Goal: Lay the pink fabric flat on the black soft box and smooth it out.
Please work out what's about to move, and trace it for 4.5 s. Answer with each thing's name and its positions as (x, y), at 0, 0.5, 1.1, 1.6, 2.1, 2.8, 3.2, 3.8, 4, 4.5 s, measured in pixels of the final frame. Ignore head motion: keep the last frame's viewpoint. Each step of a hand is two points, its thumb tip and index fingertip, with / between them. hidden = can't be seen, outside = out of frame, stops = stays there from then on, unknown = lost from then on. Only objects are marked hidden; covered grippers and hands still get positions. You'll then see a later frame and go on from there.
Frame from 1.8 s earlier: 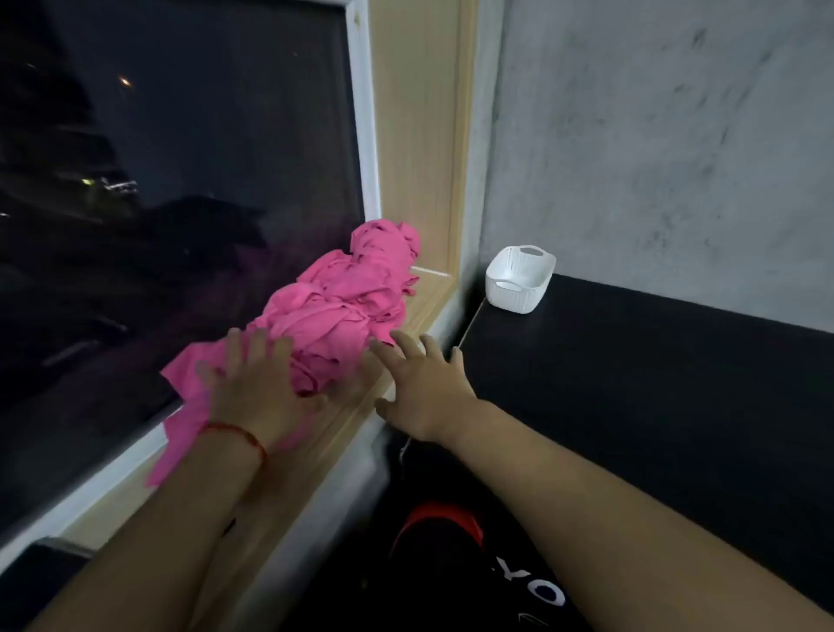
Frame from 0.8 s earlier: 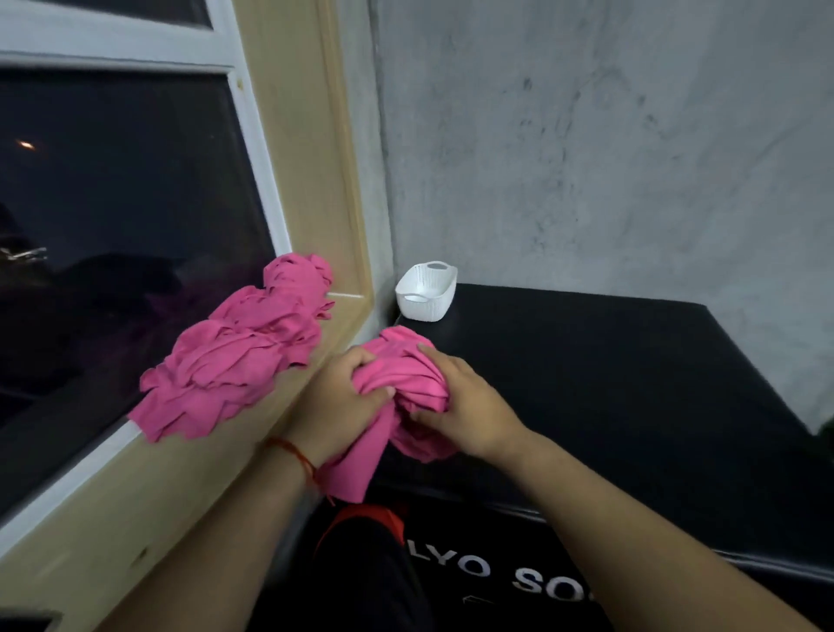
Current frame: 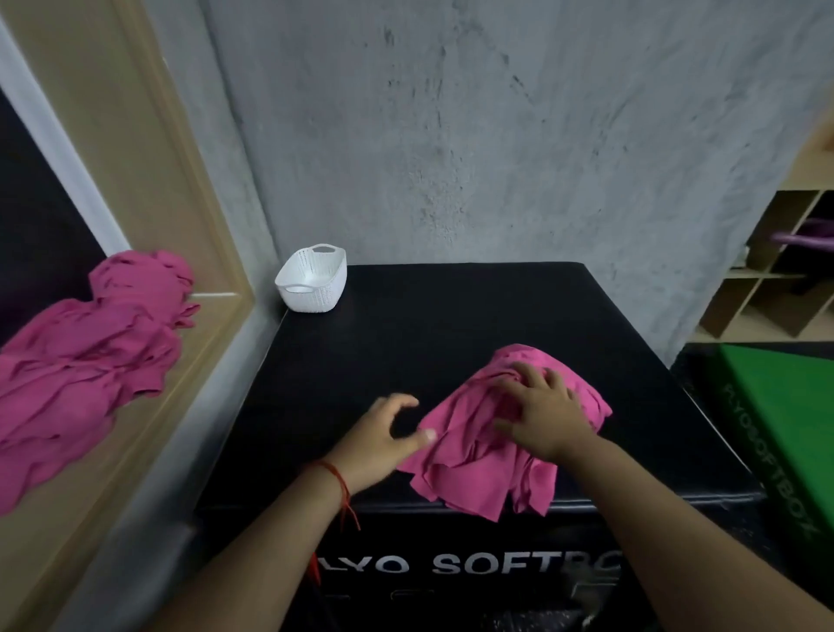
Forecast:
pink fabric sheet: (502, 430) (504, 424) (483, 390) (443, 390) (434, 425) (424, 457) (438, 428) (445, 444) stops
left hand: (434, 435)/(421, 404) (462, 454)/(453, 439) (375, 389)/(384, 384) (312, 364)/(323, 362) (434, 440)/(438, 429) (362, 449)/(334, 426) (375, 452)/(349, 414) (387, 462)/(375, 427) (344, 449)/(348, 458) (352, 411)/(342, 395)
right hand: (492, 426)/(488, 379) (499, 443)/(488, 398) (567, 355)/(564, 363) (588, 361)/(588, 359) (470, 397)/(469, 377) (421, 402)/(422, 399) (475, 306)/(466, 315) (489, 377)/(488, 358) (533, 364)/(523, 360) (553, 386)/(569, 358)

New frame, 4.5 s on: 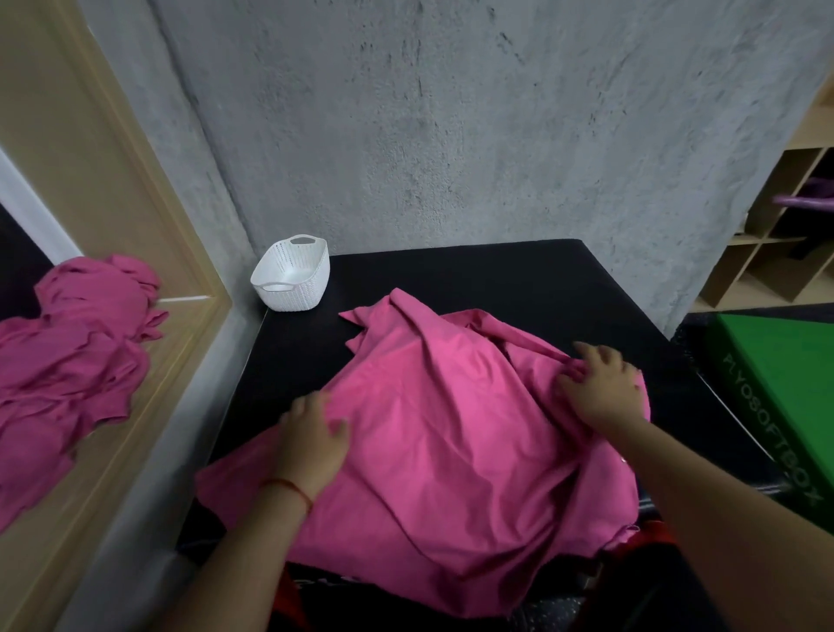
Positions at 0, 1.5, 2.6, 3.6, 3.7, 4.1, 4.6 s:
pink fabric sheet: (443, 450) (453, 456) (430, 457) (447, 444) (446, 441) (431, 427) (426, 394)
left hand: (344, 425)/(332, 407) (387, 365)/(400, 315) (385, 435)/(360, 380) (411, 417)/(395, 374) (412, 427)/(396, 378) (398, 420)/(373, 383) (394, 414)/(374, 387)
right hand: (562, 381)/(577, 349) (480, 402)/(465, 408) (454, 376)/(451, 380) (520, 354)/(534, 348) (476, 344)/(483, 320) (431, 355)/(434, 358) (417, 247)/(420, 224)

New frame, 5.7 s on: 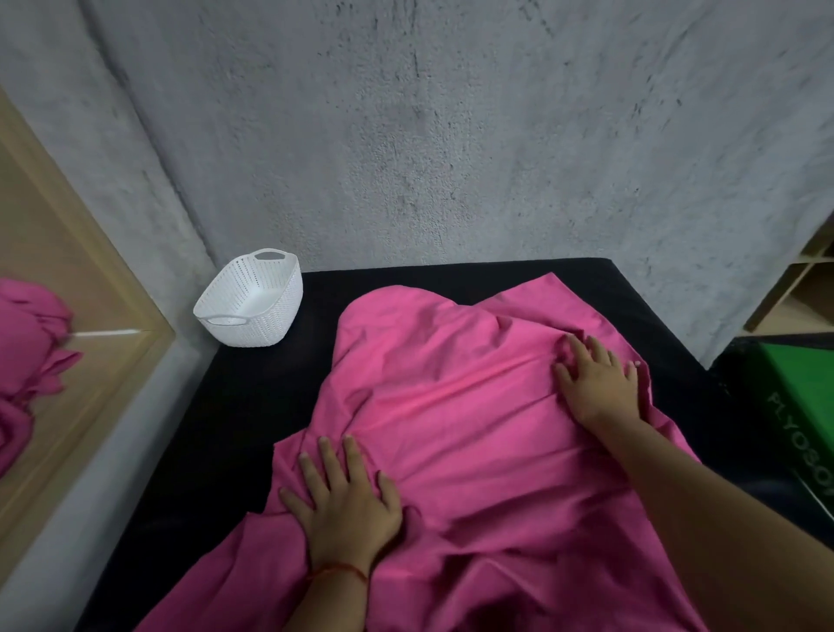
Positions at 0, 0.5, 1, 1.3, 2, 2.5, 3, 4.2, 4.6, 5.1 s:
pink fabric sheet: (469, 463) (482, 487) (459, 509) (469, 554) (479, 606) (465, 601) outside (516, 477) (562, 495) (566, 485)
left hand: (387, 491)/(358, 465) (402, 424)/(368, 393) (264, 552)/(226, 523) (253, 604)/(231, 592) (195, 527)/(181, 464) outside outside (381, 358)/(367, 359) (531, 516)/(537, 495) (524, 446)/(510, 411)
right hand: (561, 364)/(571, 340) (539, 442)/(548, 398) (556, 411)/(552, 400) (586, 592)/(587, 544) outside outside outside (586, 497)/(591, 458) (592, 498)/(591, 478) (594, 497)/(595, 486)

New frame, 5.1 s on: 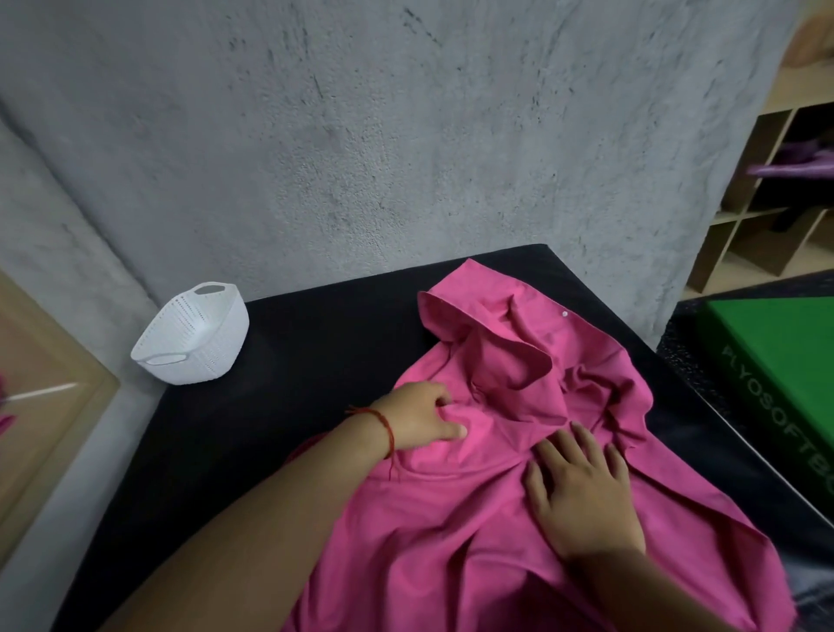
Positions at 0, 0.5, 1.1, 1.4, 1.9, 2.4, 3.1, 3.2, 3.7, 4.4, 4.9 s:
pink fabric sheet: (508, 463) (453, 447) (459, 453) (456, 471) (472, 485) (472, 491) (425, 416) (426, 412) (419, 399) (416, 393) (417, 411)
left hand: (463, 432)/(451, 401) (257, 319)/(230, 299) (369, 405)/(345, 379) (366, 402)/(342, 378) (365, 406)/(347, 381) (370, 426)/(353, 396) (370, 424)/(353, 389) (371, 415)/(353, 378) (372, 408)/(357, 384) (371, 410)/(353, 379) (371, 400)/(348, 370)
right hand: (533, 469)/(537, 459) (533, 470)/(534, 427) (532, 464)/(536, 422) (563, 468)/(587, 417) (655, 540)/(680, 480) (634, 525)/(659, 519) (480, 305)/(483, 295) (476, 294)/(486, 288) (516, 272)/(515, 275) (520, 261)/(533, 255) (437, 355)/(457, 332)

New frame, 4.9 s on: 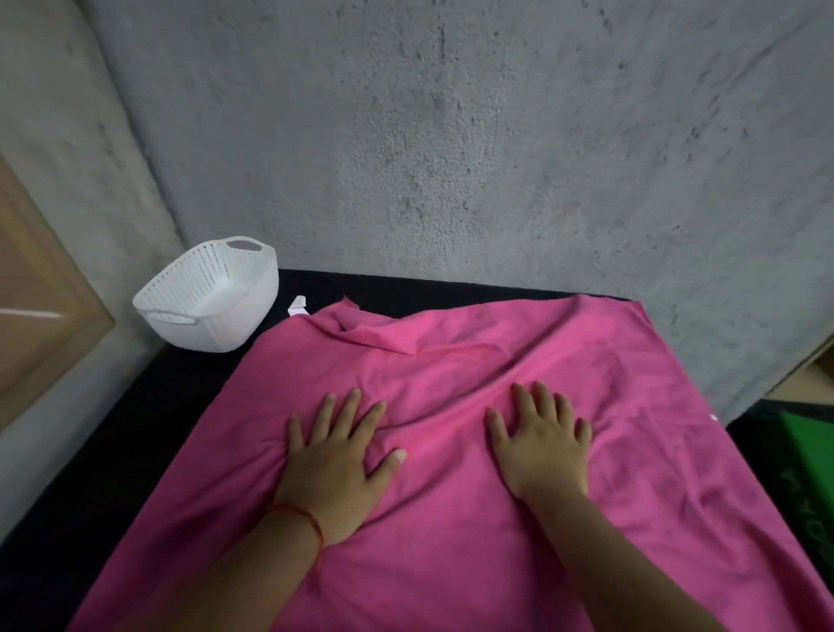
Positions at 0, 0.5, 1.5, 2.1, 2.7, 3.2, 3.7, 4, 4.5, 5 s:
pink fabric sheet: (450, 476) (438, 468) (453, 448) (438, 432) (444, 436) (436, 454) (444, 506) (459, 553) outside outside
small white plastic basket: (208, 297) (197, 281) (165, 289) stops
left hand: (400, 449)/(379, 397) (225, 335)/(239, 312) (333, 282)/(334, 288) (383, 327)/(369, 304) (324, 297)/(308, 278) (308, 386)/(282, 356) (276, 395)/(254, 369) (224, 520)/(206, 467) outside outside
right hand: (492, 411)/(519, 386) (491, 407)/(517, 386) (495, 406)/(517, 383) (492, 406)/(509, 383) (495, 406)/(512, 381) (494, 403)/(514, 374) (587, 512)/(602, 460) (760, 600)/(772, 565) outside outside

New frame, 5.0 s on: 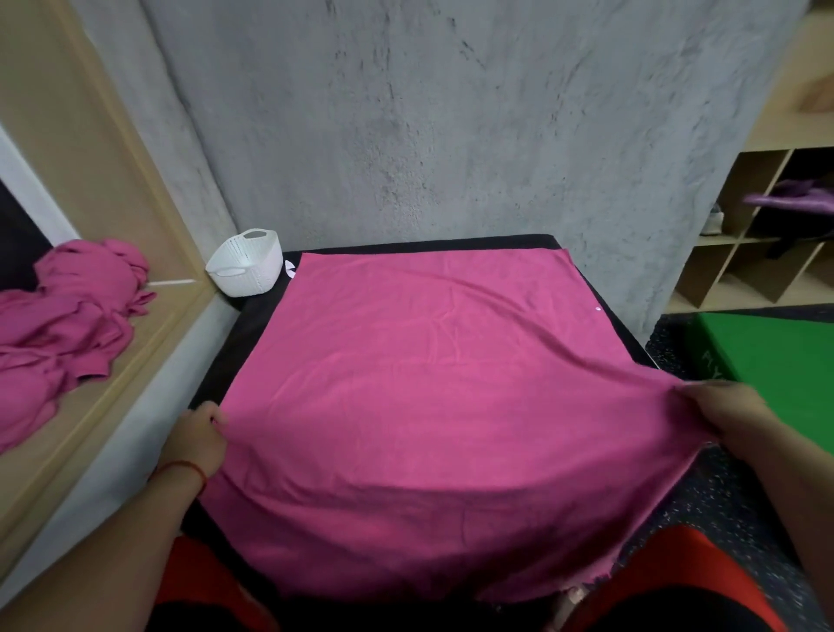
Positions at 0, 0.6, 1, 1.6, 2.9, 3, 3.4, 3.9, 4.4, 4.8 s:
pink fabric sheet: (437, 404) (440, 407) (439, 401) (434, 377) (432, 349) (431, 349) (427, 335) stops
left hand: (203, 444)/(222, 430) (352, 421)/(351, 398) (370, 400)/(356, 372) (369, 339)/(355, 323) (355, 284)/(359, 283) (354, 283)/(359, 281) (355, 268)/(359, 265) (354, 265)/(353, 264) (355, 266)/(349, 257) (348, 256)/(339, 247)
right hand: (669, 401)/(677, 407) (531, 409)/(542, 385) (509, 392)/(524, 359) (500, 332)/(519, 312) (504, 280)/(505, 273) (500, 277)/(503, 271) (493, 260)/(495, 256) (493, 254)/(496, 252) (478, 261)/(492, 248) (477, 255)/(491, 247)

